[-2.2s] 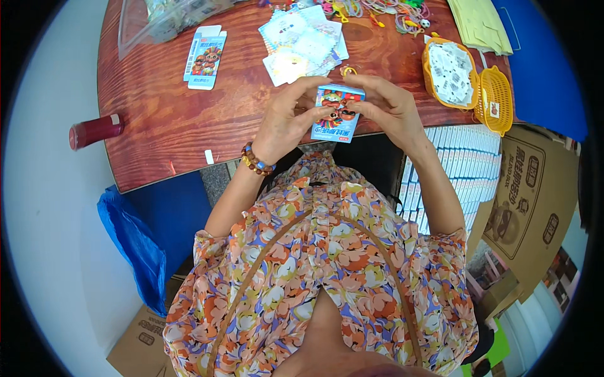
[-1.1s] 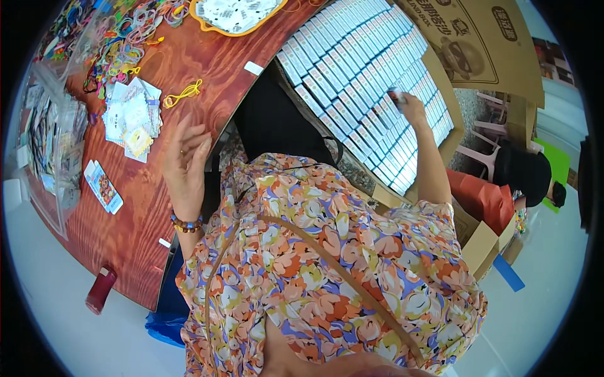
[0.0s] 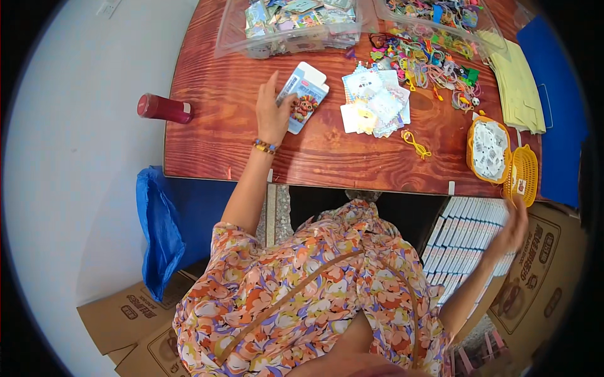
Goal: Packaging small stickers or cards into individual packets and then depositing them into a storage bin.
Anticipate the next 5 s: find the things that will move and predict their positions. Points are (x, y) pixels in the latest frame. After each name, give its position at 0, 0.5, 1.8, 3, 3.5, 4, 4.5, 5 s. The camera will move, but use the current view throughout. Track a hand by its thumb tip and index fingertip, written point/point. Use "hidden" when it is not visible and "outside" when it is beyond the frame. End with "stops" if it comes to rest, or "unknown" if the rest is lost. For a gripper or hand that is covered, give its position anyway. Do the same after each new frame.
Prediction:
blue cartoon box: (303, 99) (365, 136) (377, 157) (381, 169) (384, 170) (380, 172) (349, 142) (356, 132)
left hand: (294, 97)/(277, 74) (358, 164)/(349, 115) (372, 160)/(368, 124) (377, 170)/(371, 126) (382, 169)/(385, 136) (378, 168)/(383, 136) (374, 160)/(345, 114) (363, 155)/(343, 118)
right hand: (510, 210)/(517, 197) (381, 126)/(378, 106) (398, 142)/(400, 127) (404, 148)/(395, 136) (406, 156)/(400, 136) (403, 162)/(399, 146) (371, 149)/(362, 145) (396, 138)/(394, 125)

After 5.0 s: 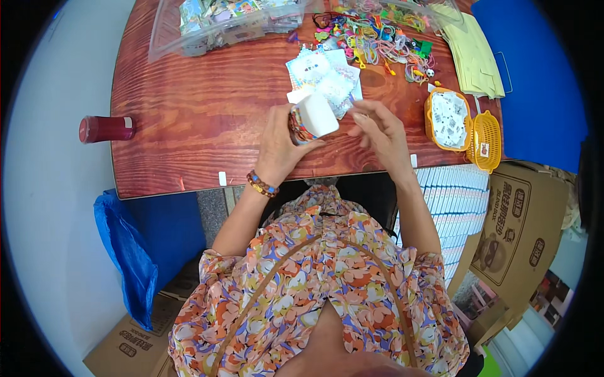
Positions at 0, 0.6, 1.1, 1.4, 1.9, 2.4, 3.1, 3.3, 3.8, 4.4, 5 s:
blue cartoon box: (311, 119) (290, 120) (297, 108) (302, 111) (300, 109) (295, 111) (263, 107) (241, 117) (240, 117) (312, 118) (333, 124)
pale sticker sheet: hidden (340, 88) (357, 79) (325, 93) (327, 95) (318, 100) hidden hidden hidden hidden hidden
yellow cord: (369, 120) (369, 120) (369, 120) (369, 120) (369, 120) (369, 120) (369, 120) (369, 120) (369, 120) (371, 118) (350, 110)
left hand: (321, 141)/(295, 106) (300, 144)/(270, 106) (302, 131)/(275, 93) (312, 129)/(289, 88) (310, 128)/(285, 85) (300, 130)/(281, 85) (274, 127)/(241, 97) (257, 136)/(221, 110) (252, 138)/(217, 113) (307, 143)/(290, 100) (328, 145)/(318, 100)
right hand: (355, 120)/(351, 107) (337, 90)/(352, 74) (370, 75)/(370, 73) (347, 92)/(347, 86) (351, 97)/(352, 96) (337, 99)/(336, 94) (294, 71)/(285, 64) outside outside (377, 120)/(378, 120) (356, 113)/(353, 105)

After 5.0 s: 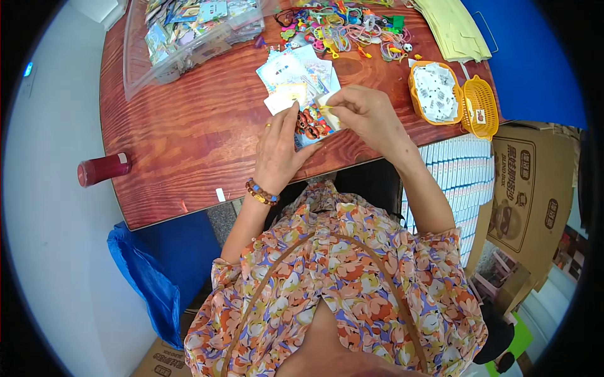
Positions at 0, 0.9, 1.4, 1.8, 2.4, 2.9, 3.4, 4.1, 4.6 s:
blue cartoon box: (315, 123) (311, 111) (325, 119) (326, 119) (348, 128) (364, 128) (373, 121) (378, 112) (373, 116)
small orange toy: (364, 52) (359, 69) (336, 114) hidden hidden hidden hidden hidden hidden
small white sachet: hidden hidden hidden hidden hidden (435, 80) (433, 71) (394, 96) hidden
left hand: (315, 144)/(295, 102) (313, 136)/(287, 96) (330, 143)/(309, 100) (338, 142)/(316, 101) (347, 152)/(335, 108) (359, 153)/(352, 104) (369, 147)/(358, 100) (374, 137)/(363, 91) (371, 139)/(363, 94)
right hand: (335, 107)/(330, 100) (365, 78)/(364, 78) (348, 115)/(341, 108) (352, 126)/(345, 114) (425, 81)/(428, 75) (437, 79)/(433, 77) (438, 76)/(434, 73) (406, 111)/(402, 103) (390, 112)/(388, 102)

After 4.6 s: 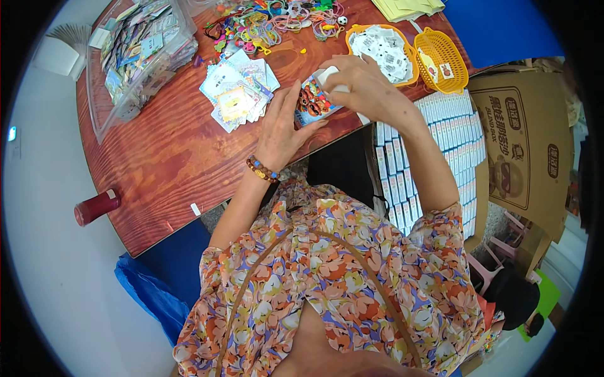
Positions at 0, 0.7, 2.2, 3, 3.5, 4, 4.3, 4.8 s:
blue cartoon box: (316, 99) (314, 104) (303, 95) (294, 117) (294, 125) (300, 138) (301, 141) (302, 146)
left hand: (322, 123)/(299, 80) (315, 128)/(294, 86) (310, 121)/(277, 82) (287, 120)/(267, 97) (282, 122)/(280, 108) (290, 133)/(283, 115) (291, 133)/(277, 110) (293, 133)/(288, 110)
right hand: (333, 91)/(330, 81) (432, 59)/(436, 52) (332, 83)/(324, 75) (311, 106)/(304, 97) (309, 111)/(303, 102) (312, 113)/(300, 106) (314, 120)/(301, 110) (318, 134)/(305, 118)

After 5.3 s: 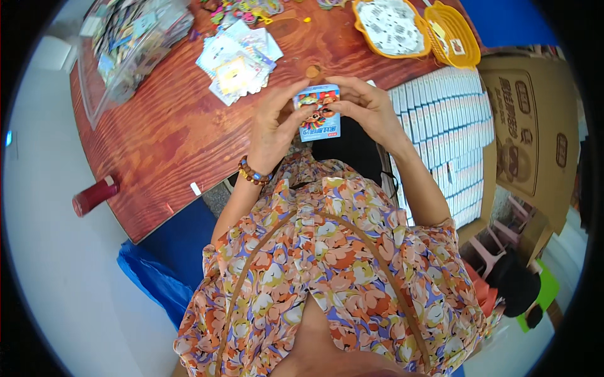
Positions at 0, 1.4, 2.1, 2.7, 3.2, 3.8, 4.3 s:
blue woven bag: (155, 279) (155, 279) (155, 279) (155, 279) (155, 279) (155, 279) (169, 296)
left hand: (308, 108)/(305, 85) (307, 119)/(307, 99) (257, 80)/(215, 58) (136, 105)/(110, 108) (157, 191)/(145, 195) (161, 204)/(149, 206) (175, 269)/(161, 284)
right hand: (333, 105)/(324, 81) (449, 162)/(448, 161) (495, 130)/(498, 122) (292, 94)/(282, 84) (300, 93)/(289, 85) (294, 97)/(285, 89) (240, 139)/(227, 136)

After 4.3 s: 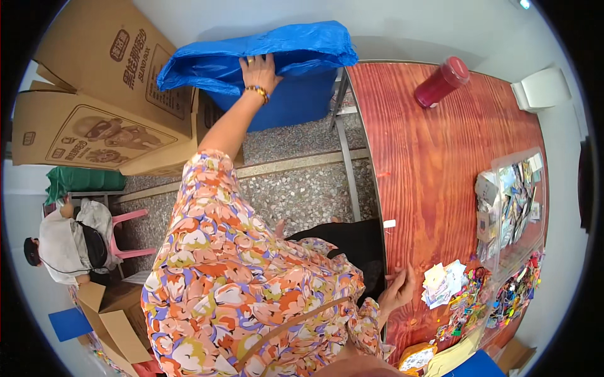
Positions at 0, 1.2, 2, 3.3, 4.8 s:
stack of flat cartoon boxes: hidden hidden hidden (253, 58) (306, 95)
left hand: (278, 78)/(269, 49) (313, 25)/(303, 16) (269, 76)/(272, 39) (255, 71)/(270, 35) (288, 93)/(291, 52)
right hand: (403, 273)/(409, 264) (379, 204)/(376, 197) (375, 206)/(373, 200) (372, 205)/(370, 199) (374, 197)/(376, 185)

